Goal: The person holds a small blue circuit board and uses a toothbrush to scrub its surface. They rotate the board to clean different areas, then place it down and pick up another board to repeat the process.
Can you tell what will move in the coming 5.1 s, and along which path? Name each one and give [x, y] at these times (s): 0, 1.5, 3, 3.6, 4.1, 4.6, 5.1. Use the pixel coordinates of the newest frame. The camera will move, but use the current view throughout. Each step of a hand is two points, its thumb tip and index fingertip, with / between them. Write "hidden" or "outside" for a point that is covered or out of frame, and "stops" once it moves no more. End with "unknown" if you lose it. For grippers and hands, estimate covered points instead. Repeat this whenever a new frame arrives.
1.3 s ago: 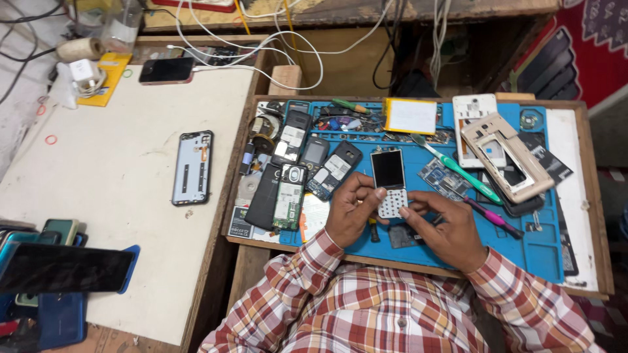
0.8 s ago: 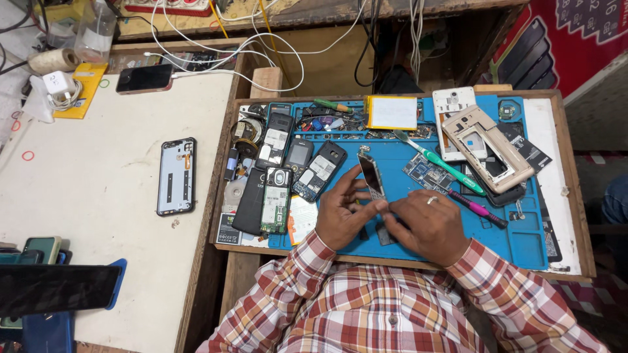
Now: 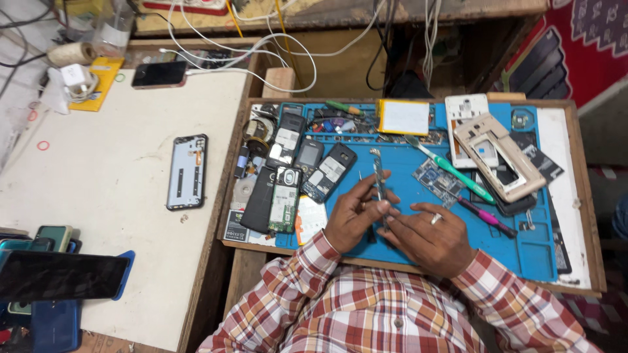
blue circuit board with screen and keypad: [380, 188] [369, 188] [340, 172] [356, 191] [365, 202] [367, 200] [368, 199]
yellow and black screwdriver: [371, 233] [371, 233] [402, 202] [394, 180] stops
tiny silver phone component: [375, 151] [375, 151] [375, 151] [388, 164] [404, 178] [388, 197] [388, 199]
left hand: [383, 205]/[387, 173] [368, 197]/[376, 173] [335, 176]/[348, 159] [366, 211]/[346, 173] [388, 222]/[372, 184] [383, 204]/[384, 185] [385, 205]/[383, 189]
right hand: [383, 235]/[388, 220] [384, 231]/[389, 216] [399, 184]/[406, 176] [385, 170]/[379, 152] [410, 178]/[402, 167] [397, 196]/[389, 187] [396, 200]/[392, 193]

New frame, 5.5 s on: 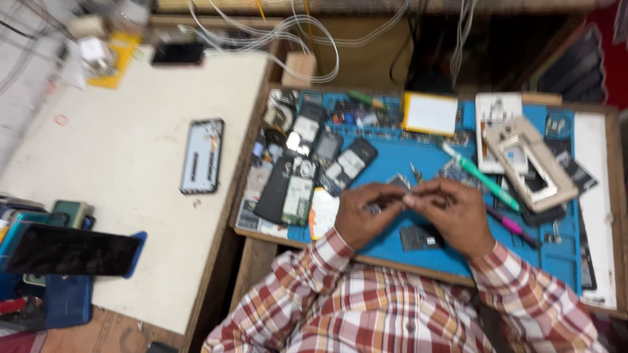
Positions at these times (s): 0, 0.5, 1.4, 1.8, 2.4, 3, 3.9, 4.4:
left hand: [404, 203]/[404, 189] [401, 207]/[403, 196] [395, 203]/[402, 186] [395, 201]/[396, 178] [402, 208]/[404, 191] [400, 206]/[404, 192] [394, 197]/[397, 177] [394, 201]/[392, 183]
right hand: [412, 202]/[414, 193] [415, 200]/[406, 192] [409, 207]/[412, 196] [406, 209]/[406, 185] [412, 203]/[402, 193] [415, 201]/[417, 193] [432, 188]/[430, 178] [415, 205]/[418, 195]

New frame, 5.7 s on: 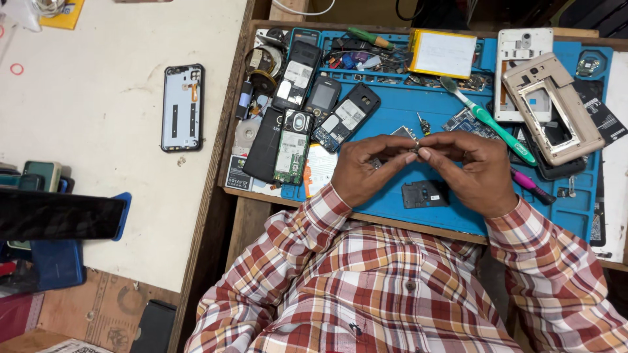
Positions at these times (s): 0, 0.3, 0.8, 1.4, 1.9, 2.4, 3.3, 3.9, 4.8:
blue circuit board with screen and keypad: [394, 143] [394, 143] [395, 147] [397, 149] [390, 130] [395, 127] [377, 148] [433, 156] [428, 139]
tiny silver phone component: [417, 147] [417, 150] [418, 151] [471, 129] [448, 140] hidden hidden hidden hidden
opened phone with green board: [292, 147] [292, 147] [292, 147] [292, 147] [292, 147] [292, 147] [292, 147] [292, 147] [294, 163]
left hand: [410, 158]/[414, 142] [409, 161]/[412, 146] [411, 164]/[414, 153] [413, 161]/[407, 150] [396, 150]/[399, 131] [403, 147]/[405, 133] [372, 172]/[350, 147] [413, 204]/[407, 169] [319, 186]/[280, 132]
right hand: [424, 152]/[422, 140] [425, 149]/[419, 137] [426, 156]/[423, 143] [484, 122]/[482, 122] [454, 138]/[455, 131] outside/[627, 88] [438, 169]/[449, 153] [428, 182]/[426, 149] [439, 156]/[445, 125]

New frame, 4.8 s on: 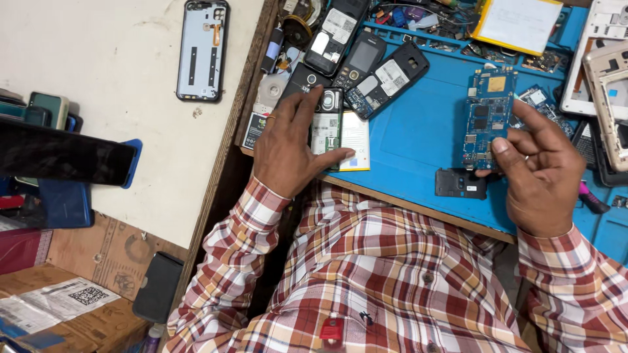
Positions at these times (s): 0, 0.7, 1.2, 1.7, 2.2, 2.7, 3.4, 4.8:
blue circuit board with screen and keypad: [488, 119] [496, 117] [495, 113] [496, 109] [496, 98] [486, 102] [479, 111] [480, 95]
opened phone with green board: [327, 127] [358, 80] [385, 90] [403, 84] [401, 84] [406, 70] stops
opened black phone with blue board: [387, 80] [399, 91] [423, 90] [461, 75] stops
dark Nokia keypad phone: [359, 63] [370, 50] [360, 66] [361, 55] stops
left hand: [349, 156]/[314, 87] [368, 114]/[360, 91] [397, 139]/[397, 111] [396, 140]/[410, 121] [405, 154]/[408, 144] [462, 132]/[466, 88] [443, 141]/[451, 107] unknown
right hand: [497, 141]/[512, 104] [506, 144]/[524, 105] [506, 136]/[525, 99] [503, 135]/[528, 90] [497, 135]/[530, 82] [493, 141]/[509, 89] [486, 155]/[500, 108] [481, 142]/[500, 88]

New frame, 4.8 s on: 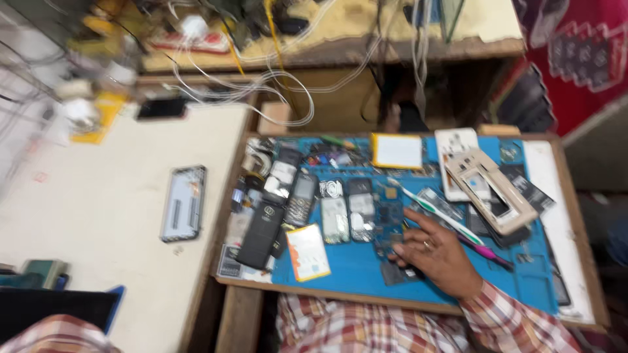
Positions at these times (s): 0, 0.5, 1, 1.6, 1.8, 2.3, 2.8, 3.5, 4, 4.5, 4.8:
blue circuit board with screen and keypad: [389, 216] [385, 220] [396, 216] [366, 221] [356, 223] [341, 218] [370, 222] [376, 210] [381, 213] [379, 210] [376, 205]
green and white toothbrush: [437, 213] [437, 213] [437, 213] [437, 213] [423, 210] [427, 209] [409, 229] [396, 232] [406, 223] [406, 226] [399, 229]
right hand: [400, 249]/[402, 208] [399, 251]/[402, 207] [412, 244]/[410, 211] [414, 239]/[414, 219] [427, 224]/[433, 209] [436, 221]/[432, 205] [426, 237]/[404, 216] [413, 244]/[397, 221] [411, 241]/[399, 218] [419, 239]/[406, 216] [418, 241]/[404, 217]

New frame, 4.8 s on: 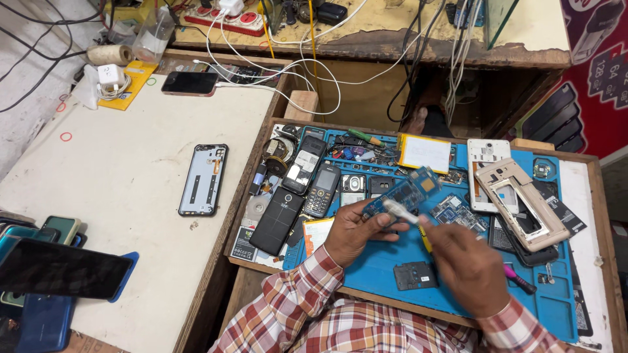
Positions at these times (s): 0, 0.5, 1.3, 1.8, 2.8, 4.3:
blue circuit board with screen and keypad: [402, 198] [426, 193] [419, 218] [396, 206] [401, 205] [400, 194]
green and white toothbrush: [424, 225] [483, 198] [487, 215] [450, 214] [411, 220] [417, 219]
left hand: [386, 217]/[398, 202] [406, 212]/[403, 193] [392, 209]/[392, 190] [369, 210]/[373, 226] [377, 216]/[387, 214] [365, 207]/[384, 210]
right hand: [441, 239]/[432, 212] [475, 215]/[476, 192] [460, 228]/[452, 209] [461, 228]/[456, 205] [425, 242]/[413, 216] [425, 238]/[420, 214]

